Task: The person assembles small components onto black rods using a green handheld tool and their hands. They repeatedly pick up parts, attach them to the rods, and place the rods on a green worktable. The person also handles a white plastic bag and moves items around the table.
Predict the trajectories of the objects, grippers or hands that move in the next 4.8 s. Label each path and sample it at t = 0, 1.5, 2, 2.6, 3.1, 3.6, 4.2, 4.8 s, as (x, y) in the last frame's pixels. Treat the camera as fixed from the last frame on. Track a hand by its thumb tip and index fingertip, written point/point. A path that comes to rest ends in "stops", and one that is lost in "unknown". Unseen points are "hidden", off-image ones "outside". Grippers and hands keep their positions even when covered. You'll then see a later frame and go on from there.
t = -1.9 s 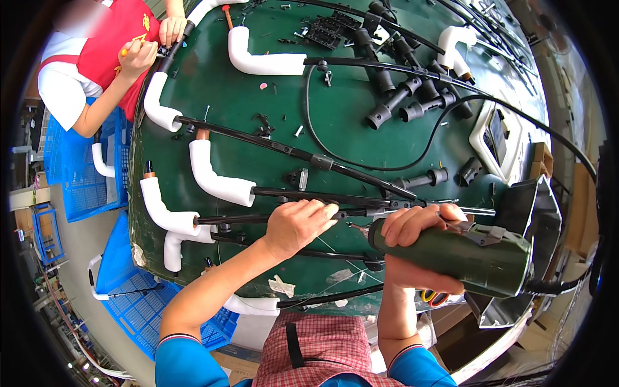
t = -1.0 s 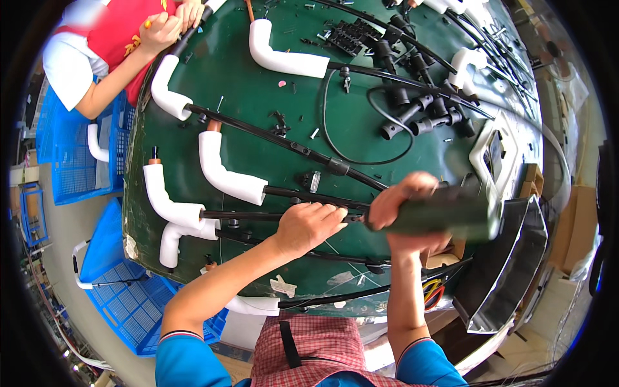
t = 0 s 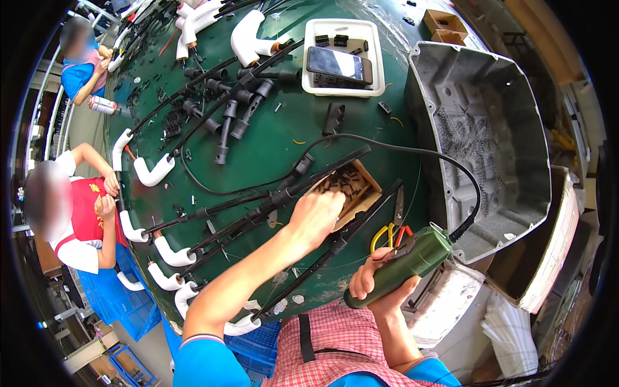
green electric screwdriver: (401, 268) (221, 263) (242, 231) (184, 240) (177, 241) (192, 220) (419, 237) (271, 229)
black rod with white wrapped handle: (242, 230) (242, 230) (242, 230) (243, 247) (244, 248) (241, 241) stops
left hand: (333, 206)/(333, 204) (246, 279)/(257, 283) (238, 277)/(254, 278) (237, 247)/(225, 240) (237, 247)/(225, 240) (233, 243)/(223, 239) (238, 260)/(225, 241) (235, 249)/(225, 239)
right hand: (426, 282)/(374, 256) (239, 290)/(205, 231) (264, 237)/(222, 193) (201, 279)/(172, 212) (188, 278)/(177, 231) (200, 231)/(182, 202) (460, 235)/(405, 209) (294, 250)/(252, 203)

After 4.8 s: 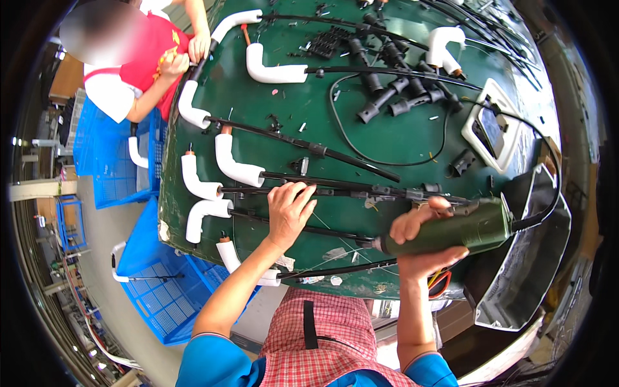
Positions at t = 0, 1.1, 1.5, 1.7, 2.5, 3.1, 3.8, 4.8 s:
green electric screwdriver: (450, 230) (352, 131) (502, 285) (478, 301) (477, 295) (466, 301) (470, 290) (455, 304)
left hand: (314, 203)/(313, 188) (319, 202)/(316, 190) (385, 243)/(392, 234) (423, 226)/(424, 223) (400, 259)/(403, 259) (355, 285)/(364, 289) (324, 278)/(323, 266) (337, 255)/(345, 238)
right hand: (471, 258)/(431, 194) (360, 145)/(330, 114) (521, 301)/(509, 260) (494, 311)/(476, 279) (497, 308)/(475, 271) (489, 333)/(467, 262) (492, 295)/(474, 264) (477, 307)/(457, 283)

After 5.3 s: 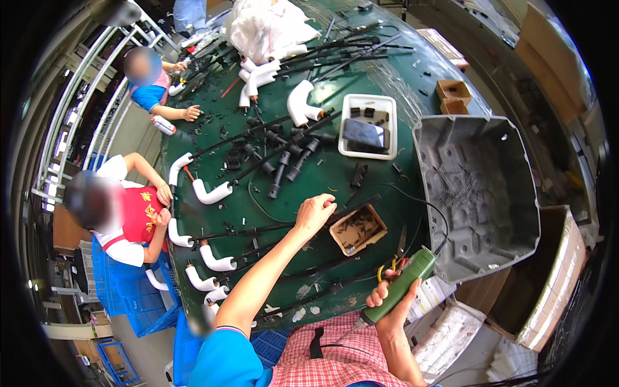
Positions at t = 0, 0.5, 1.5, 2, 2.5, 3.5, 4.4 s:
green electric screwdriver: (399, 287) (397, 275) (392, 261) (386, 257) (387, 252) (392, 266) (352, 281)
left hand: (333, 206)/(331, 199) (391, 171)/(392, 168) (293, 217)/(294, 210) (220, 189)/(218, 191) (252, 145)/(251, 146) (366, 178)/(370, 171) (328, 283)/(328, 278)
right hand: (422, 279)/(388, 274) (419, 272)/(386, 264) (415, 255)/(383, 249) (410, 249)/(377, 244) (409, 250)/(376, 243) (413, 262)/(380, 255) (337, 285)/(344, 268)

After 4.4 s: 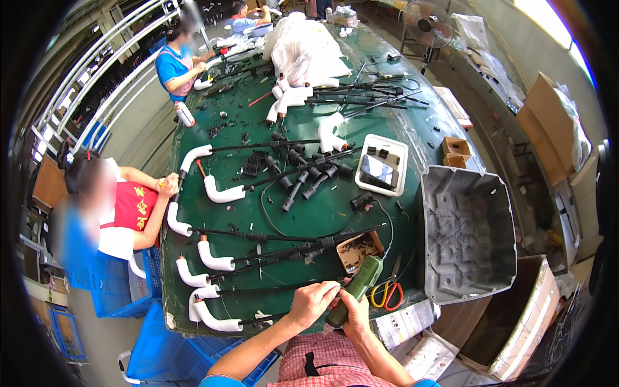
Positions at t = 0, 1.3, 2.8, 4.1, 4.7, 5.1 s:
green electric screwdriver: (355, 290) (350, 285) (328, 314) (391, 313) (392, 314) (366, 293)
black rod with white wrapped handle: (282, 315) (282, 315) (307, 318) stops
small black plastic clip: hidden (256, 291) hidden hidden hidden (312, 306)
left hand: (336, 288)/(336, 283) (256, 296)/(254, 290) (315, 313)/(313, 305) (343, 268)/(345, 263) (366, 261)/(362, 257) (319, 320)/(322, 316)
right hand: (343, 291)/(347, 279) (360, 278)/(340, 274) (332, 340)/(322, 295) (412, 317)/(384, 300) (413, 318)/(388, 301) (390, 300)/(365, 271)

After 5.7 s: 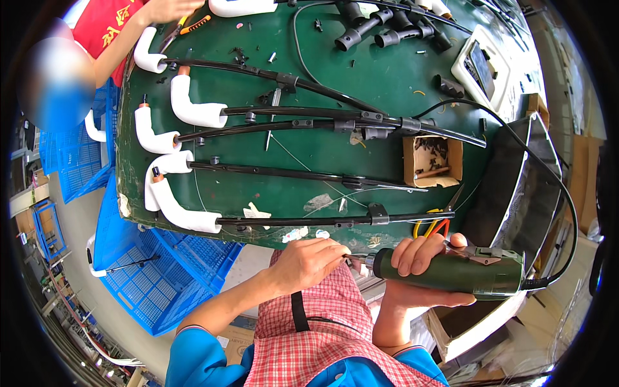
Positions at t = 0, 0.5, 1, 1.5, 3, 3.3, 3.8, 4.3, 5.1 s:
green electric screwdriver: (450, 271) (427, 282) (384, 291) (410, 250) (469, 269) (467, 273) (458, 281) (458, 285) (459, 276)
black rod with white wrapped handle: (309, 222) (313, 223) (316, 225) (313, 221) (333, 61) stops
black rod with white wrapped handle: (285, 173) (285, 173) (285, 173) (285, 173) (275, 174) (276, 191) (275, 203) (291, 212) (309, 213)
left hand: (341, 261)/(344, 252) (322, 231)/(324, 212) (324, 233)/(324, 217) (325, 229)/(327, 215) (284, 168)/(283, 159) (278, 199)/(278, 188) (291, 215)/(293, 201) (304, 221)/(302, 209) (345, 100)/(346, 86)
right hand: (474, 311)/(460, 231) (431, 331)/(442, 246) (371, 315)/(377, 265) (426, 296)/(400, 237) (492, 273)/(467, 245) (493, 281)/(461, 252) (485, 288)/(452, 261) (482, 289)/(450, 265) (474, 290)/(448, 245)

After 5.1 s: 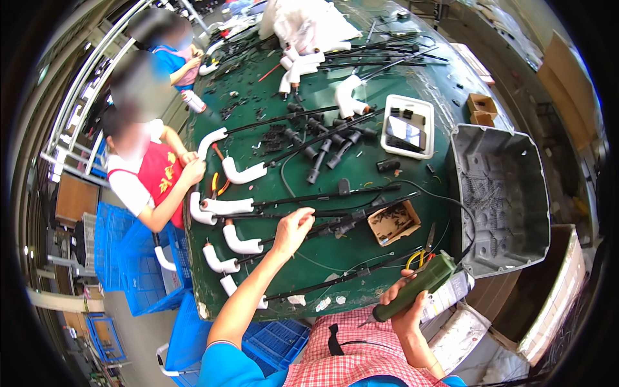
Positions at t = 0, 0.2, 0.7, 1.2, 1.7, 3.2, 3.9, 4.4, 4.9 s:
green electric screwdriver: (416, 287) (406, 285) (415, 265) (447, 226) (458, 235) (426, 266) (413, 267) (392, 280) (384, 278)
small black plastic clip: hidden hidden hidden hidden hidden hidden (383, 274) (327, 292) (344, 281)
left hand: (312, 220)/(312, 212) (319, 187)/(319, 187) (319, 189)/(318, 188) (358, 255)/(366, 254) (366, 256)/(378, 256) (408, 112)/(405, 106) (381, 266)/(386, 265) (329, 298)/(327, 290) (340, 287)/(339, 279)
right hand: (429, 291)/(403, 272) (422, 286)/(395, 273) (432, 265)/(404, 253) (475, 242)/(435, 203) (485, 250)/(457, 212) (446, 277)/(421, 252) (431, 262)/(400, 255) (409, 272)/(380, 271) (401, 298)/(381, 252)

